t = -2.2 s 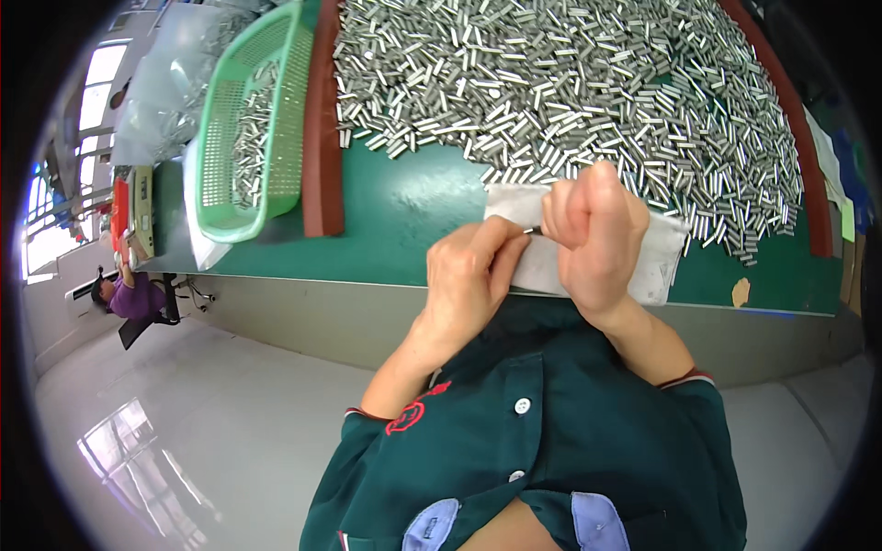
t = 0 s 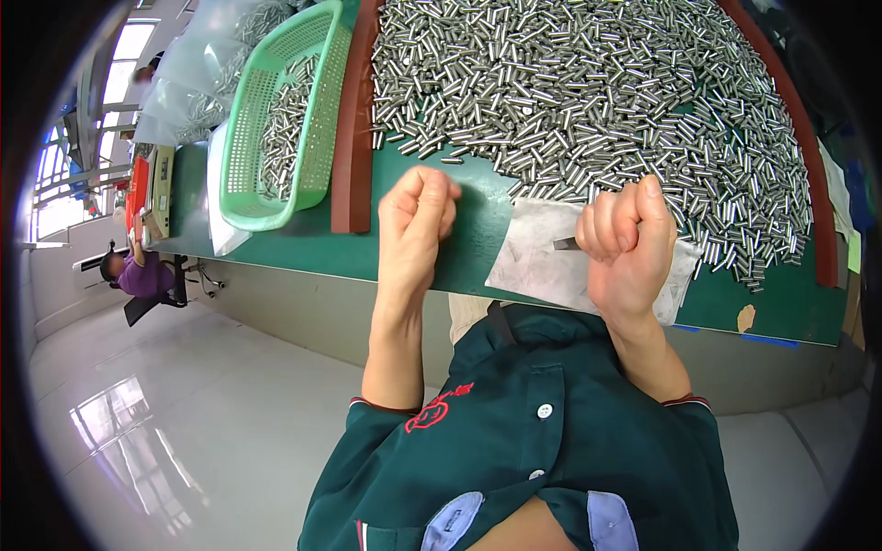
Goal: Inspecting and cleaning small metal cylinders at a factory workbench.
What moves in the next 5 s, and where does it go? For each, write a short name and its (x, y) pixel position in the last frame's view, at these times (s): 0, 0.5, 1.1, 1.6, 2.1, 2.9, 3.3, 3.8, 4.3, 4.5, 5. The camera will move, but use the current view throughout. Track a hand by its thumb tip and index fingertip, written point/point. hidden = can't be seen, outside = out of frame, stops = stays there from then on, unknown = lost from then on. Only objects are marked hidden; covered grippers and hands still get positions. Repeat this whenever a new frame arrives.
small metal cylinder: hidden hidden hidden hidden (450, 175) (462, 183) (538, 239) (543, 244) (543, 244) (544, 242) (484, 210)
left hand: (440, 172)/(444, 199) (451, 169)/(439, 170) (435, 180)/(433, 173) (447, 169)/(442, 176) (433, 173)/(448, 172) (448, 181)/(470, 179) (527, 245)/(517, 240) (535, 250)/(524, 249) (533, 250)/(525, 250) (533, 248)/(526, 248) (474, 212)/(485, 214)

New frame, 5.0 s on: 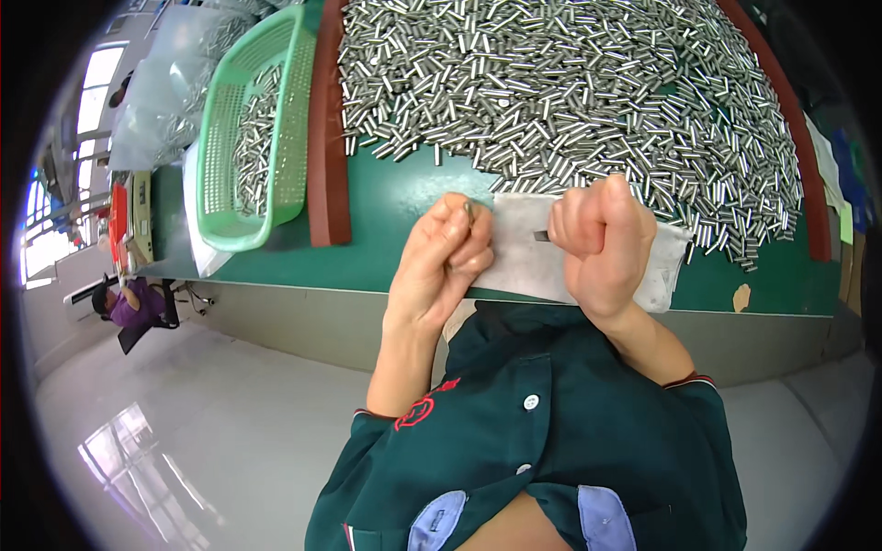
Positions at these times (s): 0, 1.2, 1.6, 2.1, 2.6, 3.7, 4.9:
left hand: (457, 212)/(469, 214) (443, 179)/(434, 174) (467, 200)/(463, 187) (454, 190)/(454, 180) (437, 180)/(453, 167) (420, 166)/(442, 173) (377, 158)/(428, 161)

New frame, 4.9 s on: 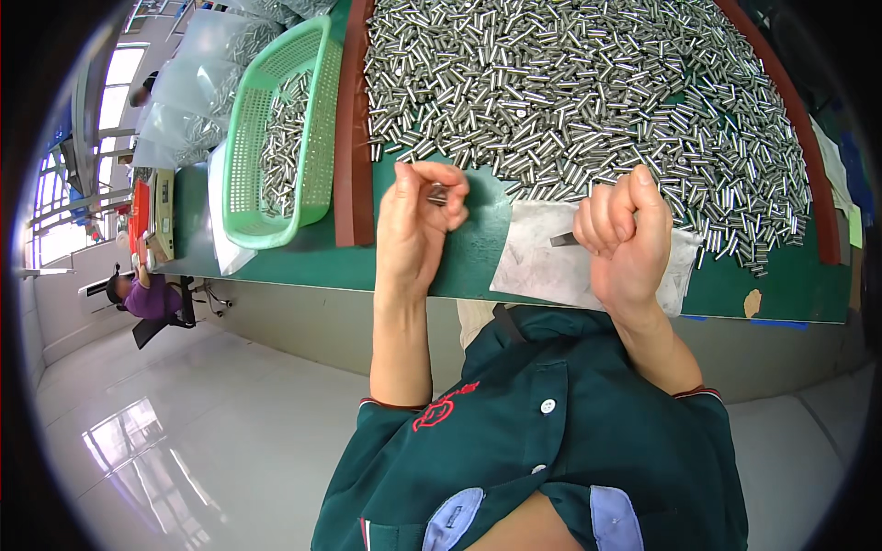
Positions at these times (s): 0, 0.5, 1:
left hand: (400, 165)/(449, 169) (466, 174)/(451, 166) (447, 198)/(437, 192)

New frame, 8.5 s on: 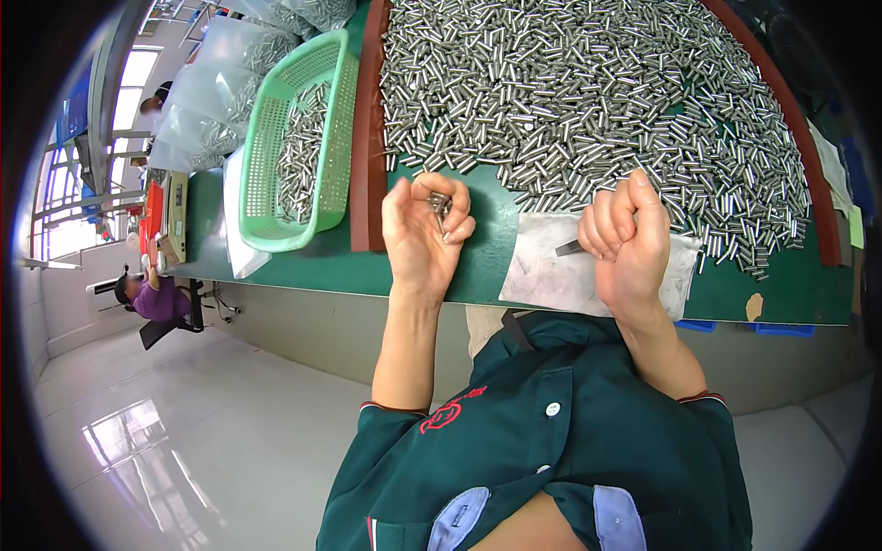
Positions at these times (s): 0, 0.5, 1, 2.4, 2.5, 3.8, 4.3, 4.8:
handful of small metal cylinders: (438, 205) (446, 206) (453, 208) hidden hidden hidden (457, 215) (453, 210)
small metal cylinder: hidden hidden (479, 199) (544, 247) (544, 247) (512, 229) hidden hidden
left hand: (402, 175)/(437, 198) (468, 178)/(460, 174) (472, 197)/(480, 197) (536, 250)/(528, 251) (535, 251)/(529, 251) (500, 220)/(516, 218) (480, 190)/(486, 202) (485, 190)/(471, 191)

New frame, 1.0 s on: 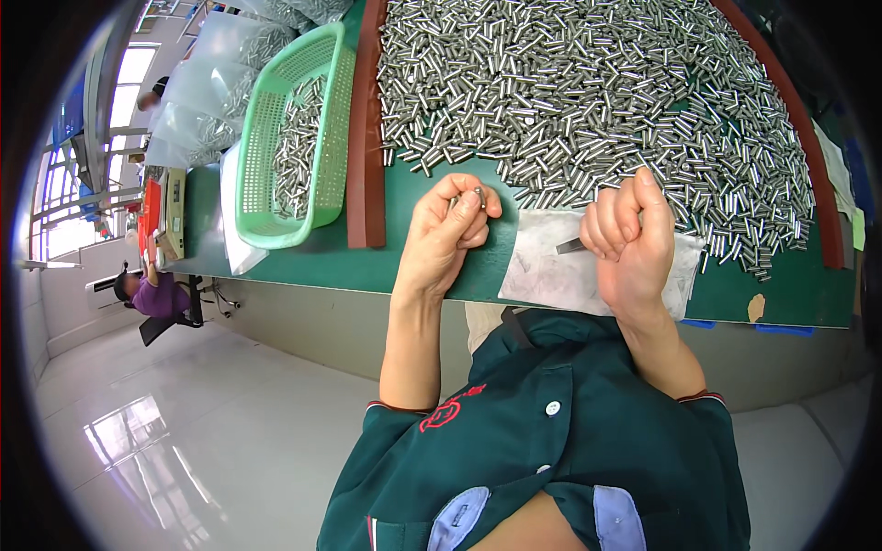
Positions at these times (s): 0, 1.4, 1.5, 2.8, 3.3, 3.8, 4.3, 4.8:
small metal cylinder: (480, 196) (545, 244) (546, 244) (513, 226) hidden hidden hidden hidden
small metal cylinder: hidden hidden hidden hidden hidden (496, 181) (490, 179) (468, 184)
left hand: (473, 193)/(480, 194) (537, 247)/(529, 249) (536, 248)/(531, 248) (501, 217)/(517, 214) (481, 186)/(487, 198) (486, 186)/(472, 186) (474, 187)/(476, 184) (454, 183)/(467, 180)

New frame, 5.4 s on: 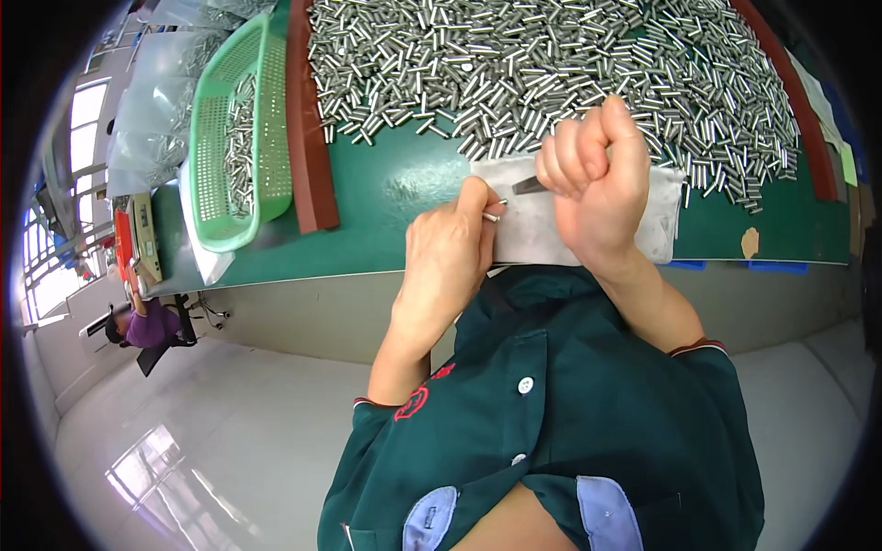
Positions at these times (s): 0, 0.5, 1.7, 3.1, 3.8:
flat metal scraper blade: (528, 186) (523, 189) hidden (555, 192) hidden
left hand: (491, 212)/(483, 211) (493, 207)/(481, 209) (494, 210)/(482, 218) (232, 182)/(229, 176) (363, 145)/(366, 133)
right hand: (612, 100)/(600, 172) (622, 108)/(603, 181) (527, 133)/(529, 205) (638, 110)/(626, 175) unknown

